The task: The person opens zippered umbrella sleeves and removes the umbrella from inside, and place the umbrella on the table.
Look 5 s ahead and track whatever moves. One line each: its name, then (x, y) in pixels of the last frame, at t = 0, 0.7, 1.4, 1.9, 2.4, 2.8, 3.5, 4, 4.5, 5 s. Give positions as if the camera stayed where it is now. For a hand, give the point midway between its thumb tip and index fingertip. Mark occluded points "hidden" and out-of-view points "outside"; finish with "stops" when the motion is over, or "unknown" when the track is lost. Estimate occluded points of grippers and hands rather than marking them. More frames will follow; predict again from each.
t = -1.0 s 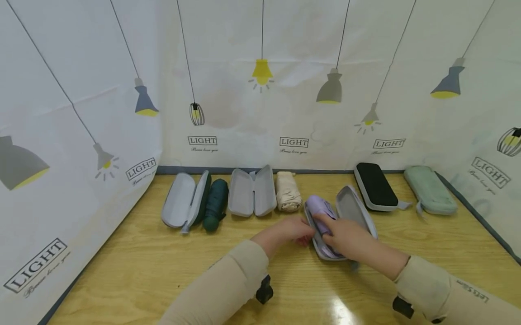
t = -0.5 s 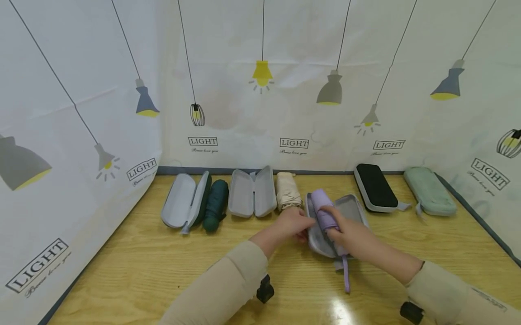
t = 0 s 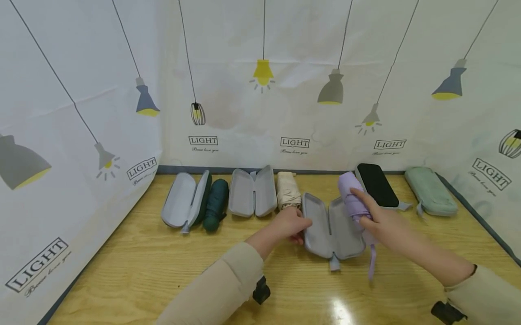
purple folded umbrella: (356, 205) (369, 223) (355, 229) (355, 228) (354, 222) (352, 212) (345, 194) (344, 190) stops
purple zippered case with gray lining: (332, 228) (329, 227) (326, 222) (326, 222) (328, 223) (327, 213) (321, 191) (319, 187) stops
left hand: (306, 223) (305, 224) (309, 209) (316, 221) (318, 231) (317, 221) (312, 198) (307, 197) (309, 197) (318, 196)
right hand: (351, 201) (360, 217) (348, 226) (348, 238) (347, 239) (344, 230) (338, 210) (338, 201) (340, 198) (368, 183)

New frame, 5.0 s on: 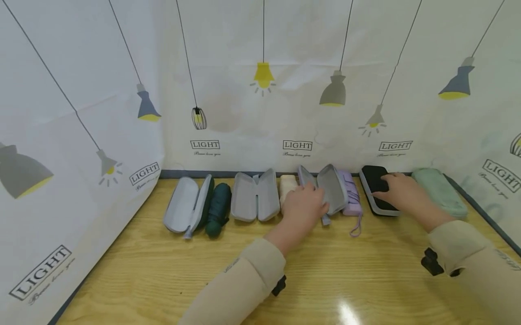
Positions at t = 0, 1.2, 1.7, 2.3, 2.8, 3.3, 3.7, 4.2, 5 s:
black zippered case with gray trim: (380, 190) (388, 204) (399, 219) (406, 233) (406, 242) (390, 248) (378, 251) (349, 251) (312, 248)
left hand: (321, 200) (340, 222) (338, 224) (338, 231) (345, 237) (352, 245) (350, 244) (334, 244) (299, 245)
right hand: (372, 185) (388, 207) (401, 220) (413, 232) (412, 238) (396, 244) (380, 247) (350, 247) (316, 244)

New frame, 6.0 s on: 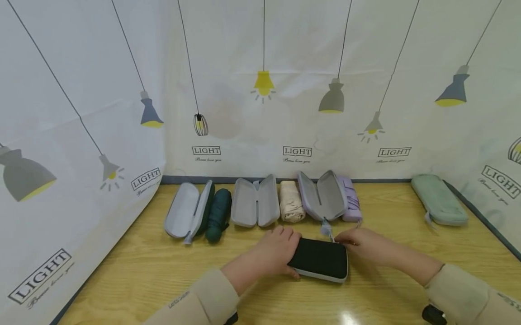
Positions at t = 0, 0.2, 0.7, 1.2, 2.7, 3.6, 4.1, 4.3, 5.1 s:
black zippered case with gray trim: (314, 257) (315, 259) (315, 259) (315, 260) (311, 257) (307, 256) (302, 262) (299, 263) (307, 267)
left hand: (298, 252) (297, 253) (297, 253) (297, 254) (296, 257) (296, 255) (288, 265) (288, 264) (299, 267)
right hand: (335, 240) (337, 244) (337, 244) (335, 242) (352, 269) (337, 271) (334, 261) (331, 255) (326, 249)

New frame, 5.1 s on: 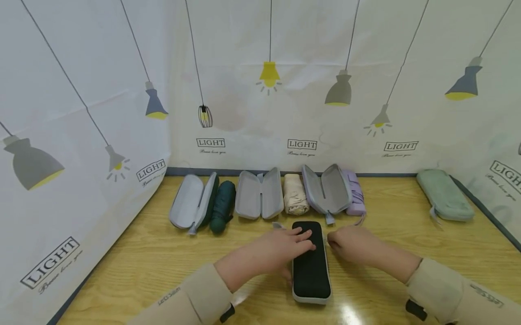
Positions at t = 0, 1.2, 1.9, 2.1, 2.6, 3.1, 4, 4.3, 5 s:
black zippered case with gray trim: (310, 260) (316, 251) (321, 250) (321, 251) (324, 249) (326, 248) (324, 249) (319, 247) (309, 239)
left hand: (302, 260) (309, 250) (314, 253) (314, 252) (320, 251) (315, 244) (298, 231) (294, 231) (286, 232)
right hand: (329, 243) (346, 287) (337, 297) (335, 297) (336, 296) (340, 293) (356, 285) (360, 277) (352, 257)

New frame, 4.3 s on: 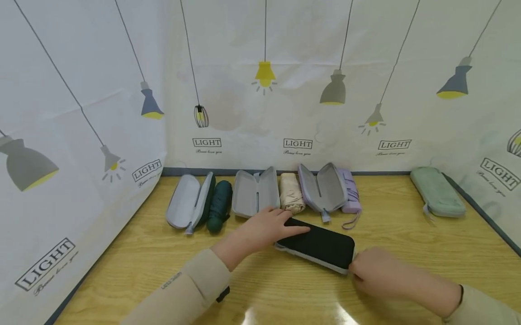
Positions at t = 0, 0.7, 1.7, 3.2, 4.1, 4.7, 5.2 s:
black zippered case with gray trim: (315, 245) (305, 237) (304, 240) (303, 245) stops
left hand: (291, 229) (283, 230) (290, 244) (302, 257) (303, 252) (283, 235) (284, 238)
right hand: (355, 274) (347, 254) (339, 244) (326, 264) (308, 257) (298, 256) (288, 266)

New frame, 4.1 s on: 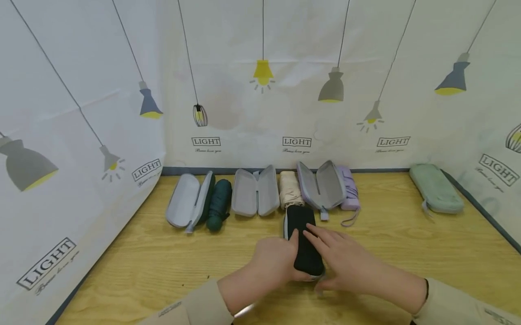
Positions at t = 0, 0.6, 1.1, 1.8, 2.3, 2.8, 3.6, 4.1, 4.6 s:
black zippered case with gray trim: (304, 241) (302, 242) (302, 242) (304, 240) (309, 242) (314, 244) stops
black folded umbrella: hidden hidden hidden (296, 243) (296, 243) (296, 243) (301, 244) (309, 244) (310, 245)
left hand: (303, 250) (283, 233) (283, 236) (283, 242) (285, 237) (285, 237) (285, 239) (292, 236) (292, 238)
right hand: (307, 254) (297, 254) (288, 263) (299, 263) (314, 257) (308, 238) (307, 237) (309, 242) (310, 245)

